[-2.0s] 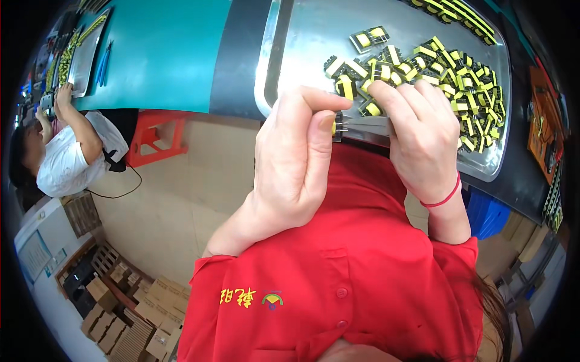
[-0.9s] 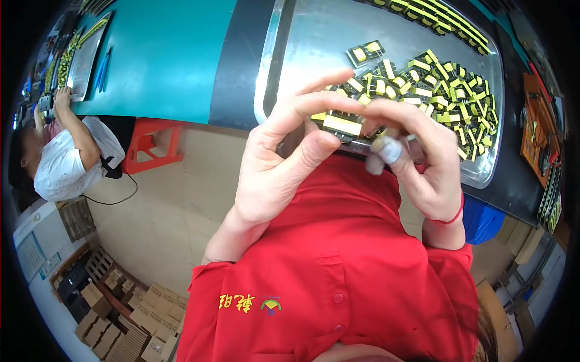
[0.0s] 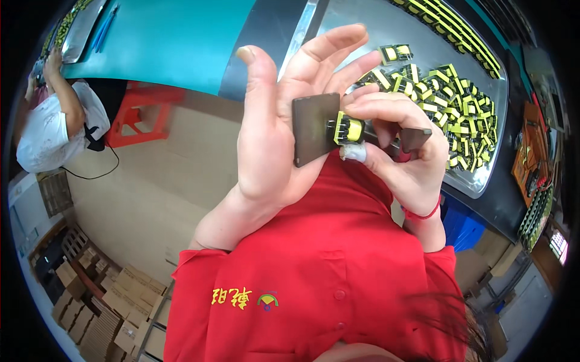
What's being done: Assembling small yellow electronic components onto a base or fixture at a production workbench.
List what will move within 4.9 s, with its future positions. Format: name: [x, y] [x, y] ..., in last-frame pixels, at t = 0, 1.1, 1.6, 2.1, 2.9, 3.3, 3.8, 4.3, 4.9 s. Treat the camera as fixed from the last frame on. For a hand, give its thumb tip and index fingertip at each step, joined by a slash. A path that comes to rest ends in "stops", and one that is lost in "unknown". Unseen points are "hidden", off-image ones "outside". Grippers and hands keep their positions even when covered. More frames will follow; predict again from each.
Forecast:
metal pliers with red handles: [406, 139] [370, 131] [334, 136] [450, 164] [482, 74] [471, 62] [485, 63] [468, 48] [449, 75]
flat brown square plate: [315, 129] [307, 125] [316, 106] [323, 84] [316, 69] [325, 76] [326, 85] [326, 90] [335, 92]
small yellow and black transformer: [349, 129] [327, 129] [324, 122] [453, 127] [496, 76] [483, 67] stops
left hand: [235, 46]/[364, 29] [209, 67]/[331, 27] [257, 49]/[318, 25] [307, 49]/[337, 46] [346, 75]/[340, 28] [351, 82]/[349, 32] [354, 86]/[362, 65] [357, 89]/[368, 71] [366, 92]/[379, 75]
right hand: [357, 148]/[357, 114] [348, 139]/[335, 107] [331, 142]/[341, 114] [423, 136]/[451, 111] [478, 82]/[485, 67] [468, 69]/[477, 59] [476, 70]/[485, 58] [466, 57]/[473, 46] [453, 89]/[452, 67]

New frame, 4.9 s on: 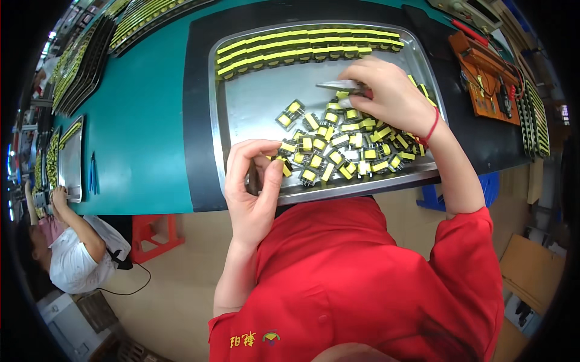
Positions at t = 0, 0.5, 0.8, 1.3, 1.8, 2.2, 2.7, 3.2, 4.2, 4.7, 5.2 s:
metal pliers with red handles: [347, 87] [341, 219] [376, 167] [354, 184] [331, 188] [327, 186] [330, 185] [355, 191] [339, 201] [341, 204] [356, 185]
flat brown square plate: [253, 179] [277, 194] [267, 198] [276, 209] hidden hidden hidden [257, 215] [262, 211] [264, 205] [267, 199]
small yellow and black transformer: [343, 95] [291, 182] [286, 191] [297, 193] [280, 216] [271, 218] [270, 225] [276, 211] [306, 199] [309, 213] [289, 207]
left hand: [277, 163]/[276, 146] [305, 183]/[302, 150] [304, 189]/[291, 158] [314, 196]/[306, 163] [283, 200]/[304, 179] [279, 196]/[299, 175] [279, 202]/[301, 181] [286, 199]/[282, 164] [274, 193]/[278, 198] [277, 196]/[282, 204] [199, 168]/[263, 116]
right hand: [358, 95]/[345, 78] [323, 179]/[300, 175] [344, 154]/[334, 149] [349, 170]/[322, 156] [338, 166]/[316, 147] [341, 160]/[313, 148] [345, 164]/[314, 149] [352, 180]/[323, 176] [318, 195]/[298, 173] [317, 200]/[298, 188] [315, 200]/[305, 175]

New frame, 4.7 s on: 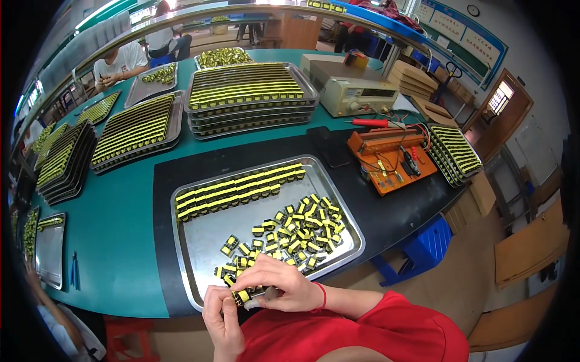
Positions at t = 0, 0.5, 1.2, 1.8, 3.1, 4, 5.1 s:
metal pliers with red handles: [270, 294] [276, 280] [266, 296] [273, 291] [289, 179] [259, 236] [265, 276]
flat brown square plate: [220, 303] [221, 297] [216, 307] [208, 302] [203, 298] [213, 296] [211, 303]
small yellow and black transformer: [242, 296] [246, 291] [239, 299] [240, 291] [284, 185] stops
left hand: [228, 296]/[233, 302] [175, 278]/[211, 247] [170, 307]/[219, 256] [186, 297]/[201, 283] [215, 287]/[212, 279] [228, 285]/[211, 266] [223, 290]/[226, 285]
right hand: [256, 297]/[237, 286] [254, 296]/[242, 280] [252, 297]/[233, 288] [250, 292]/[237, 281] [292, 187]/[290, 173] [263, 250]/[251, 235] [249, 293]/[231, 277]

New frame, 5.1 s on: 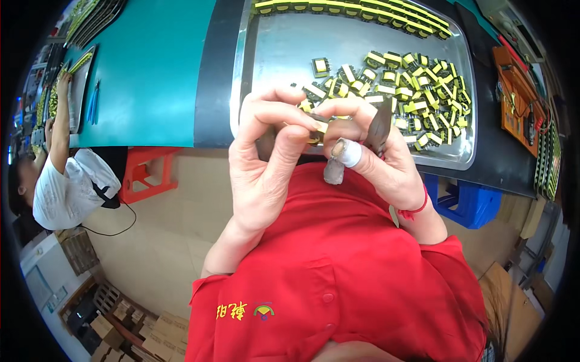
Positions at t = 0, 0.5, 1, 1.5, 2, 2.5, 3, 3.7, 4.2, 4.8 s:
metal pliers with red handles: [379, 131] [399, 145] [372, 157] [364, 170] [346, 166] [372, 186] [467, 71] [443, 41] [472, 75] [476, 68]
flat brown square plate: [267, 145] [268, 153] [276, 155] [273, 162] [281, 156] [267, 150] [268, 140] [264, 140] [266, 139] [267, 144]
small yellow and black transformer: [316, 129] [328, 157] [306, 156] [299, 162] [294, 158] [328, 144] [434, 45] [442, 41] [435, 36] [435, 36]
left hand: [299, 127]/[307, 120] [185, 119]/[276, 67] [185, 114]/[308, 70] [188, 126]/[311, 79] [231, 123]/[312, 81] [246, 138]/[264, 95] [308, 139]/[293, 89] [294, 134]/[289, 101] [300, 135]/[296, 105] [297, 139]/[296, 111]
right hand: [341, 148]/[317, 110] [330, 180]/[330, 134] [326, 165]/[314, 138] [323, 170]/[317, 136] [305, 169]/[303, 136] [338, 150]/[334, 128] [428, 76]/[428, 53] [439, 45]/[440, 31] [466, 78]/[462, 56] [461, 73]/[465, 49]

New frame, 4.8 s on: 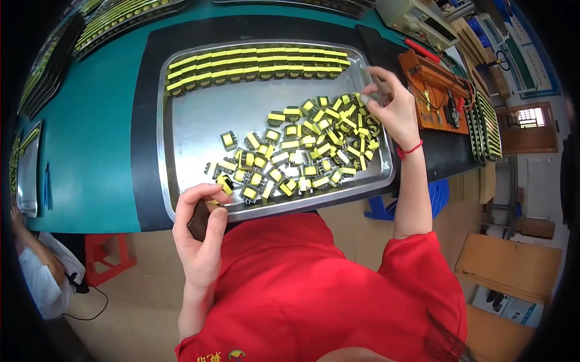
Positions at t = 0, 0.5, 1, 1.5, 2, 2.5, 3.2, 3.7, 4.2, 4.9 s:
metal pliers with red handles: [382, 88] [331, 164] [318, 186] [295, 289] [274, 212] [271, 208] [291, 207] [295, 211] [299, 201] [297, 190]
flat brown square plate: [198, 220] [220, 226] [205, 234] hidden hidden hidden hidden hidden hidden hidden
small yellow and black transformer: hidden [259, 192] [223, 213] [218, 212] [232, 225] [231, 224] hidden hidden [262, 208] [255, 216]
left hand: [222, 210]/[215, 186] [251, 217]/[217, 166] [238, 223]/[228, 187] [199, 210]/[224, 186] [215, 219]/[246, 205] [219, 221]/[234, 197] [257, 225]/[275, 210] [256, 235]/[278, 215] [249, 223]/[272, 206] [240, 218]/[266, 201]
right hand: [368, 98]/[369, 73] [289, 182]/[277, 115] [309, 184]/[283, 185] [275, 287]/[256, 289] [296, 196]/[266, 177] [291, 190]/[261, 172] [282, 192]/[265, 171] [283, 196]/[271, 174] [293, 189]/[277, 171] [302, 183]/[280, 168]

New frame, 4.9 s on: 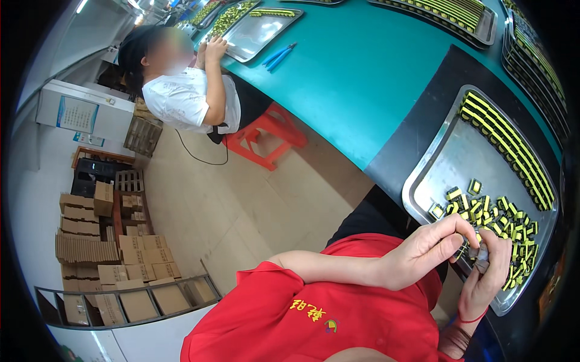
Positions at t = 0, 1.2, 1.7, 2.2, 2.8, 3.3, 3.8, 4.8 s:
metal pliers with red handles: [477, 257] [457, 243] [463, 246] [463, 248] [465, 249] [457, 248] [466, 266] [460, 253]
small yellow and black transformer: [461, 247] [445, 231] [449, 224] [449, 226] [444, 223] [444, 231] [444, 248] [437, 233]
left hand: [458, 239]/[471, 245] [445, 222]/[458, 223] [448, 229]/[460, 214] [444, 238]/[458, 211] [444, 236]/[452, 211] [438, 238]/[452, 217] [440, 260]/[452, 243] [404, 161]/[466, 172]
right hand: [481, 256]/[485, 234] [476, 240]/[478, 218] [481, 246]/[482, 220] [479, 255]/[479, 225] [479, 250]/[478, 223] [472, 244]/[476, 223] [462, 269]/[470, 233] [445, 248]/[451, 227]

